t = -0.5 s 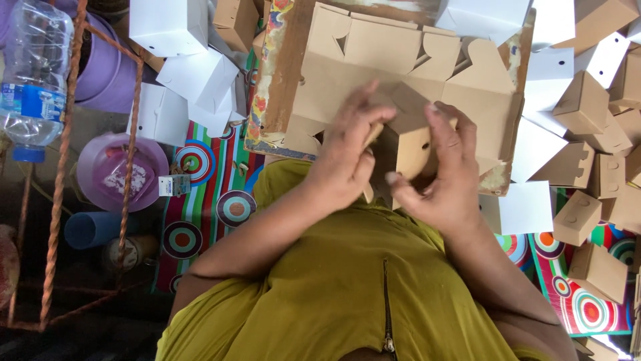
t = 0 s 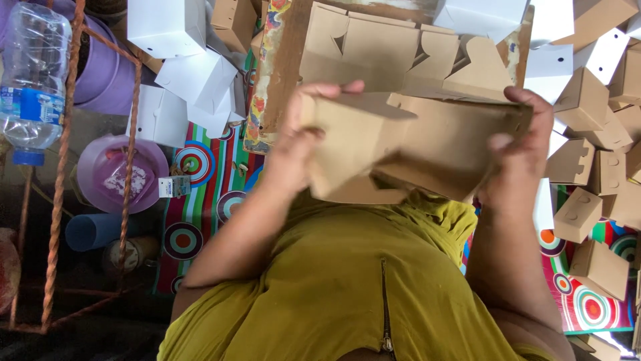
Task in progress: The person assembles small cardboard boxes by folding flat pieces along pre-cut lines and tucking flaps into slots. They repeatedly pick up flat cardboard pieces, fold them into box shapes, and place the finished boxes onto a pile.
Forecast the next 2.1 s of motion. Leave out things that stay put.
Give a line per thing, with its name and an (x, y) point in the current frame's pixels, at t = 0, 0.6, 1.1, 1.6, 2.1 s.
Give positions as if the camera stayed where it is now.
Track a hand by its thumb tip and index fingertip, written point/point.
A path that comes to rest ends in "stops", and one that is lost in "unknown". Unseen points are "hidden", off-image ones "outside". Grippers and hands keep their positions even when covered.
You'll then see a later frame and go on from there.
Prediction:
brown cardboard box, partly folded: (421, 146) (419, 138) (408, 177) (402, 179) (402, 164)
left hand: (325, 137)/(333, 96) (361, 146)/(386, 106) (402, 151)/(416, 113) (375, 150)/(397, 117) (373, 153)/(386, 121)
right hand: (490, 146)/(511, 98) (475, 145)/(489, 95) (483, 191)/(467, 122) (460, 201)/(457, 125) (450, 146)/(437, 146)

